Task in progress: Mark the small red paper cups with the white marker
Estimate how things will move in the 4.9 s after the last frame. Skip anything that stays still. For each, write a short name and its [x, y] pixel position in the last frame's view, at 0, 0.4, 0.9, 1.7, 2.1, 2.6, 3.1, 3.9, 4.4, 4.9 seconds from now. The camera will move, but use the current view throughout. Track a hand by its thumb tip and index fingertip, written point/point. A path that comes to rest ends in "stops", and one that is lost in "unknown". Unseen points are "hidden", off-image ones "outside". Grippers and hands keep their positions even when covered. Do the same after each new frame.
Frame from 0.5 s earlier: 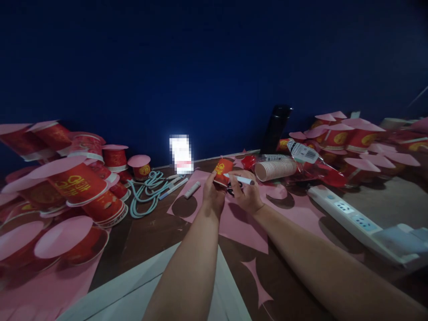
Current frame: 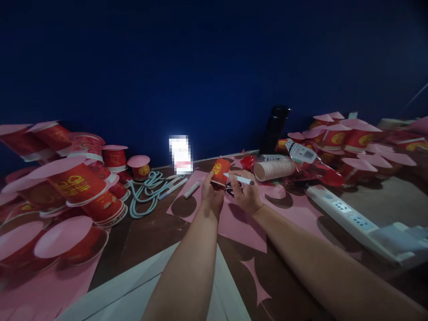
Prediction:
right hand: [232, 177]/[228, 175] [230, 178]/[227, 176] [230, 178]/[227, 178] [229, 179]/[226, 177] [229, 178]/[227, 177] [234, 176]/[229, 175] [231, 178]/[227, 177] [230, 179]/[226, 178] [231, 178]/[227, 175] [233, 168]/[230, 165]

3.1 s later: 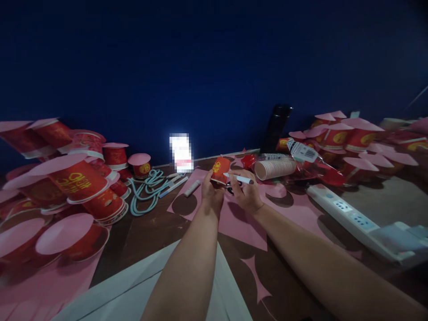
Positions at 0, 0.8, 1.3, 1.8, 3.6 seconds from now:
right hand: [232, 177]/[228, 175] [231, 178]/[227, 176] [232, 176]/[228, 173] [234, 167]/[230, 164] [232, 174]/[227, 168]

